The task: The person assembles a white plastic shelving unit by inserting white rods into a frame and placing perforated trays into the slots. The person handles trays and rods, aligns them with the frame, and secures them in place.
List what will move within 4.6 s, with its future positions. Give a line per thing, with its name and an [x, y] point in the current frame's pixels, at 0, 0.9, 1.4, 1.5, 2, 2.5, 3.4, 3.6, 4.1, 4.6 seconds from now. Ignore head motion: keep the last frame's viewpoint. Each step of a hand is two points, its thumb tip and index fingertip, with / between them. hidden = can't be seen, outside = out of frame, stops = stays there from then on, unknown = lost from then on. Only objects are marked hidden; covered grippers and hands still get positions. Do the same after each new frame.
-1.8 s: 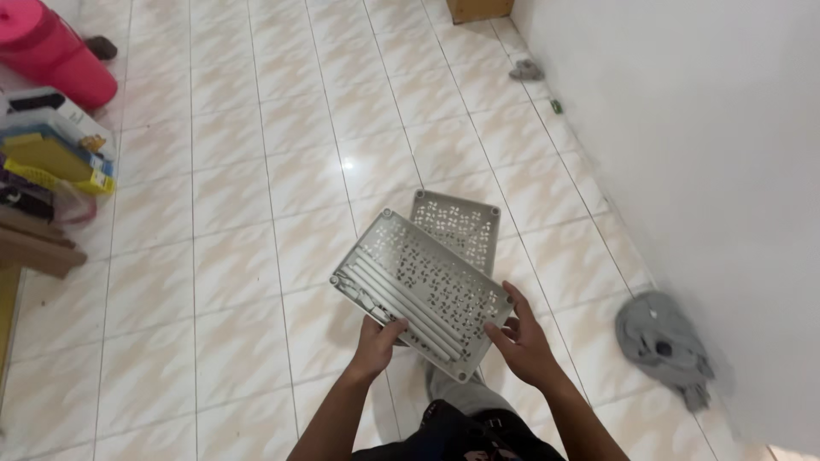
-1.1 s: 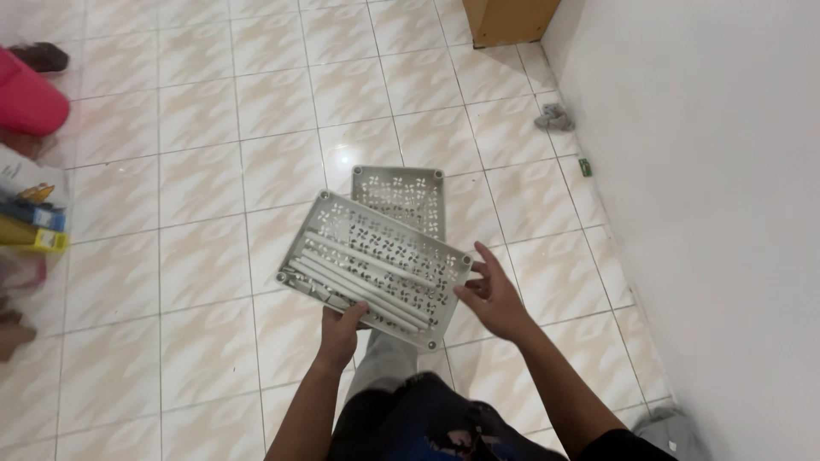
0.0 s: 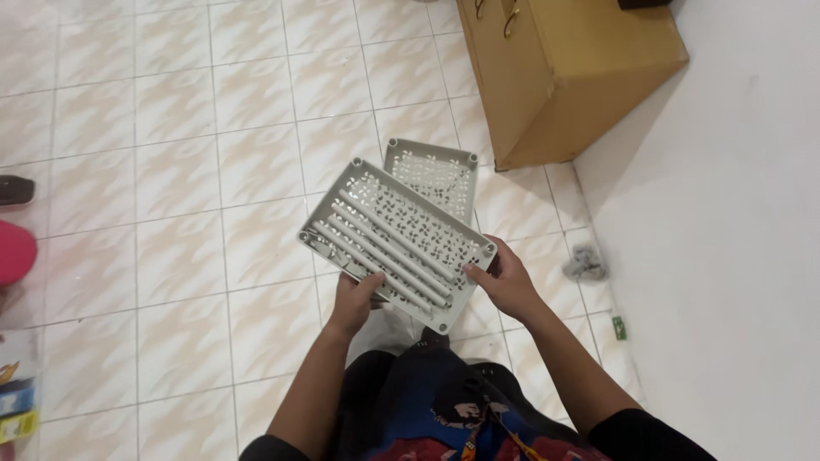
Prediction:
white perforated tray: [397, 246] [333, 343] [315, 255] [318, 232] [349, 142] [394, 113] [456, 154] [457, 157] [475, 176] [512, 207]
white plastic shelving unit: [429, 190] [356, 314] [312, 200] [315, 168] [262, 134] [235, 29] outside outside outside outside
white perforated tray: [430, 182] [376, 293] [335, 197] [338, 171] [290, 161] [271, 27] outside outside outside [450, 79]
bunch of white rods: [388, 256] [314, 352] [328, 246] [338, 219] [369, 134] [415, 113] [477, 161] [478, 165] [492, 183] [528, 219]
left hand: [379, 275]/[381, 258] [302, 363]/[311, 351] [283, 281]/[286, 265] [286, 258]/[288, 243] [281, 161]/[289, 155] [221, 71]/[236, 63] outside outside outside [389, 119]/[407, 111]
right hand: [469, 268]/[472, 241] [380, 404]/[388, 380] [366, 293]/[365, 282] [365, 272]/[368, 254] [379, 190]/[384, 177] [409, 171]/[422, 158] [456, 216]/[469, 199] [457, 219]/[469, 204] [465, 235]/[481, 220] [490, 268]/[511, 256]

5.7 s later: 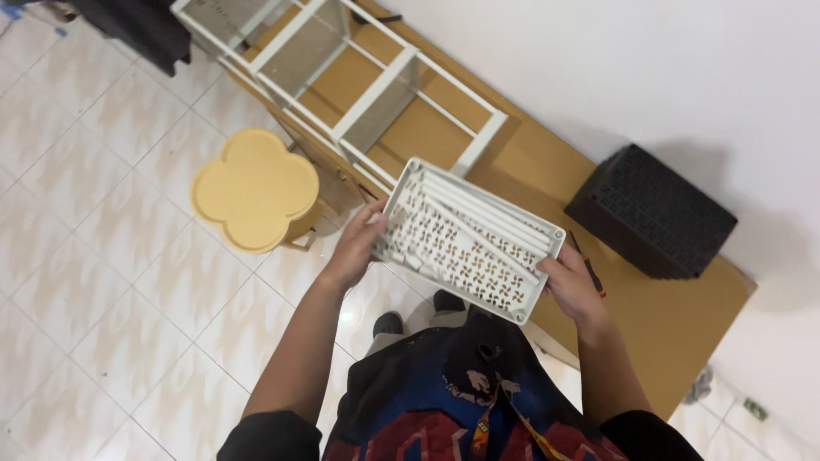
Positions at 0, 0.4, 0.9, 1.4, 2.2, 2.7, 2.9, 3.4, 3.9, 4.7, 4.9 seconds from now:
white perforated tray: [469, 241] [436, 230] [437, 251] [446, 259] [474, 273] [491, 263] [485, 252] [488, 238] [517, 242] [544, 233] [534, 230]
bunch of white rods: [484, 220] [438, 230] [425, 279] [447, 272] [475, 243] [506, 233] [493, 224] [494, 208] [526, 212] [556, 205] [547, 202]
stack of black perforated trays: [653, 211] [653, 211] [653, 211] [653, 211] [653, 211] [653, 211] [653, 211] [653, 211] [665, 228] [690, 258] [689, 256]
left hand: [383, 217]/[393, 205] [368, 242]/[364, 217] [370, 258]/[368, 234] [378, 255]/[385, 236] [394, 262]/[403, 246] [397, 255]/[406, 244] [396, 253]/[401, 239] [386, 249]/[391, 233] [408, 252]/[413, 238] [439, 230]/[443, 217] [436, 229]/[439, 215]
right hand: [540, 262]/[529, 243] [519, 226]/[541, 198] [452, 292]/[447, 258] [462, 282]/[460, 266] [489, 252]/[469, 231] [484, 265]/[479, 240] [525, 262]/[540, 233] [525, 249]/[527, 246] [549, 239]/[553, 226] [555, 261]/[558, 241] [644, 278]/[658, 272]

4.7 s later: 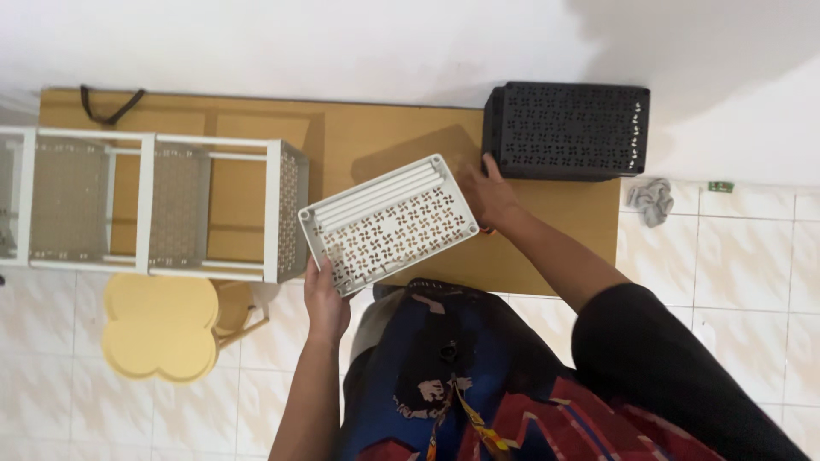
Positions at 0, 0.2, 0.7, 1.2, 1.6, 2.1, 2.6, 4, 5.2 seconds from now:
white perforated tray: [388, 224] [384, 222] [398, 199] [406, 196] [432, 179] [443, 151] [443, 137] [422, 156] [422, 156]
white plastic shelving unit: [122, 205] [122, 205] [122, 205] [122, 205] [122, 205] [122, 205] [122, 205] [98, 242] [105, 229]
white perforated tray: [287, 211] [287, 211] [287, 211] [287, 211] [287, 211] [287, 211] [287, 211] [274, 243] [299, 229]
bunch of white rods: [378, 195] [374, 192] [390, 170] [397, 166] [431, 151] [451, 128] [448, 115] [423, 135] [423, 135]
stack of black perforated trays: [568, 131] [567, 127] [581, 125] [584, 153] stops
white plastic rod: [205, 274] [205, 274] [205, 274] [205, 274] [205, 274] [205, 274] [205, 274] [186, 298] [209, 292]
left hand: [326, 257]/[327, 238] [327, 255]/[326, 237] [337, 228]/[336, 214] [346, 221]/[345, 206] [365, 217]/[345, 202] [359, 282]/[356, 265] [356, 290]/[353, 272] [304, 286]/[286, 273] [298, 205]/[298, 197]
right hand: [463, 203]/[455, 182] [542, 171]/[551, 159] [630, 160]/[638, 160] [483, 223]/[464, 228] [455, 210]/[440, 211] [459, 176]/[445, 175] [454, 172]/[443, 168] [373, 255]/[369, 247] [314, 177]/[314, 142]

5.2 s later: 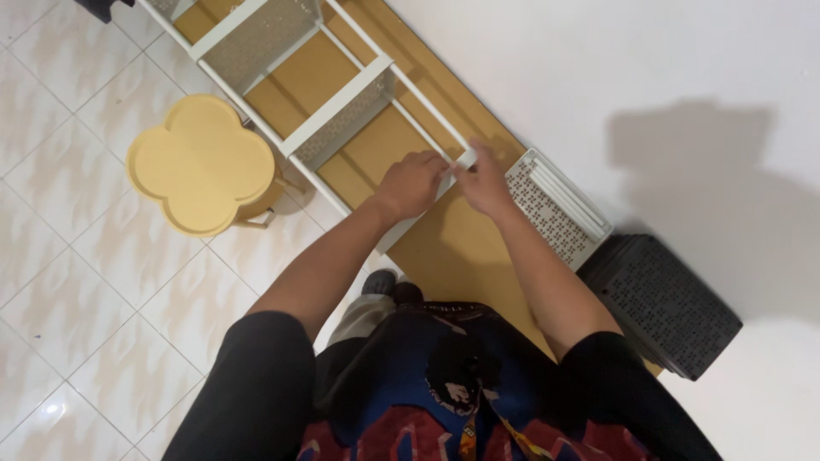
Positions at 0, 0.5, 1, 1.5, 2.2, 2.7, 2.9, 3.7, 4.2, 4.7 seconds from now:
white plastic shelving unit: [288, 77] [291, 76] [296, 77] [292, 83] [348, 111] [337, 104] [333, 97] [298, 39] stops
white perforated tray: [429, 199] [427, 205] [424, 217] [429, 217] [457, 219] [474, 230] [474, 229] [507, 220] [507, 237] [522, 231]
white plastic rod: [325, 192] [319, 188] [322, 187] [331, 210] [346, 210] [348, 201] [345, 202] [362, 183] stops
left hand: [438, 179]/[442, 173] [462, 161]/[465, 155] [465, 156]/[468, 146] [302, 214]/[302, 210] [386, 247]/[382, 252] [397, 243]/[401, 249] [397, 243]/[399, 250] [429, 285]/[431, 279] [440, 227]/[448, 188] [454, 214]/[455, 187]
right hand: [454, 166]/[472, 139] [446, 177]/[458, 150] [448, 184]/[462, 167] [463, 180]/[477, 163] [420, 269]/[417, 265] [431, 252]/[416, 253] [426, 265]/[417, 256] [501, 277]/[501, 258] [518, 290]/[519, 280] [531, 297]/[531, 289]

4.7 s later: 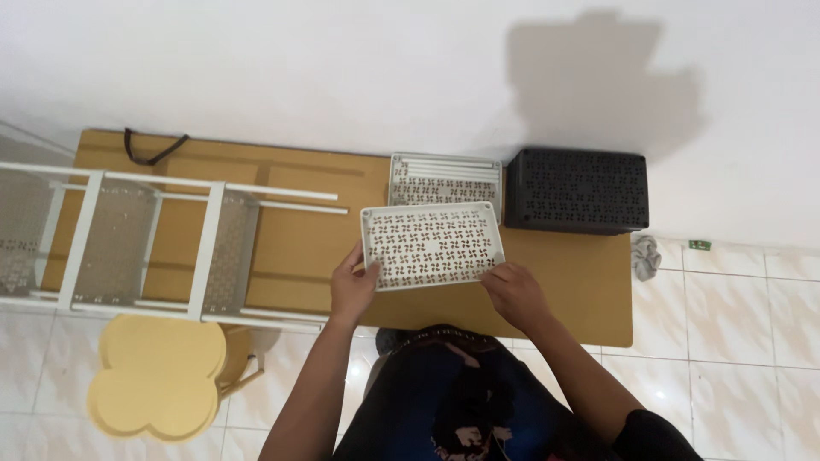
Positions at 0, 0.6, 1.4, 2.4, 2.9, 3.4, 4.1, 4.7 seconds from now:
white plastic shelving unit: [128, 246] [128, 246] [128, 246] [128, 246] [128, 246] [128, 246] [150, 233] [161, 221]
white perforated tray: [432, 246] [460, 178] [463, 175] stops
white plastic rod: [261, 324] [261, 324] [261, 324] [261, 324] [261, 324] [261, 324] [271, 307] [285, 291]
left hand: [377, 264]/[365, 239] [394, 219]/[396, 218] [403, 208]/[405, 207] [400, 291]/[384, 266] [384, 326]/[377, 310] [341, 343]/[336, 329] [248, 303]/[222, 290] [233, 288]/[234, 274]
right hand: [487, 286]/[482, 280] [493, 247]/[493, 236] [491, 257]/[492, 228] [447, 248]/[444, 239] [404, 273]/[402, 264] [351, 291]/[350, 279] [328, 296]/[324, 279] [323, 280]/[325, 283]

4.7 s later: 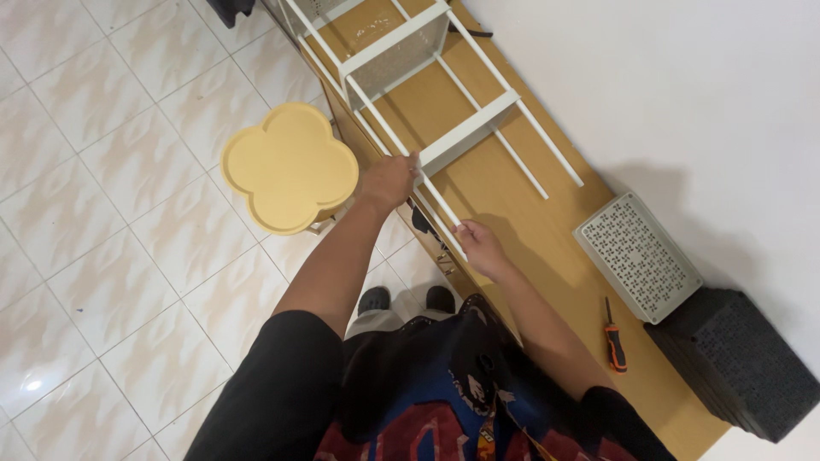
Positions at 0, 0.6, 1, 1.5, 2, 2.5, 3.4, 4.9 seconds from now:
white plastic shelving unit: [410, 79] [409, 83] [409, 80] [409, 77] [407, 74] [408, 78] [431, 104] [443, 113]
white plastic rod: [445, 207] [443, 209] [446, 214] [447, 212] [445, 208] [444, 218] [475, 243] [479, 261]
left hand: [412, 170]/[415, 161] [413, 173]/[416, 159] [412, 172]/[415, 160] [415, 172]/[417, 156] [418, 171]/[417, 158] [423, 175]/[415, 159] [454, 208]/[448, 192] [462, 211]/[458, 192]
right hand: [459, 224]/[453, 227] [449, 219]/[453, 229] [455, 219]/[454, 228] [460, 218]/[461, 237] [455, 213]/[456, 234] [451, 223]/[451, 245] [481, 249]/[484, 266] [484, 270]/[484, 276]

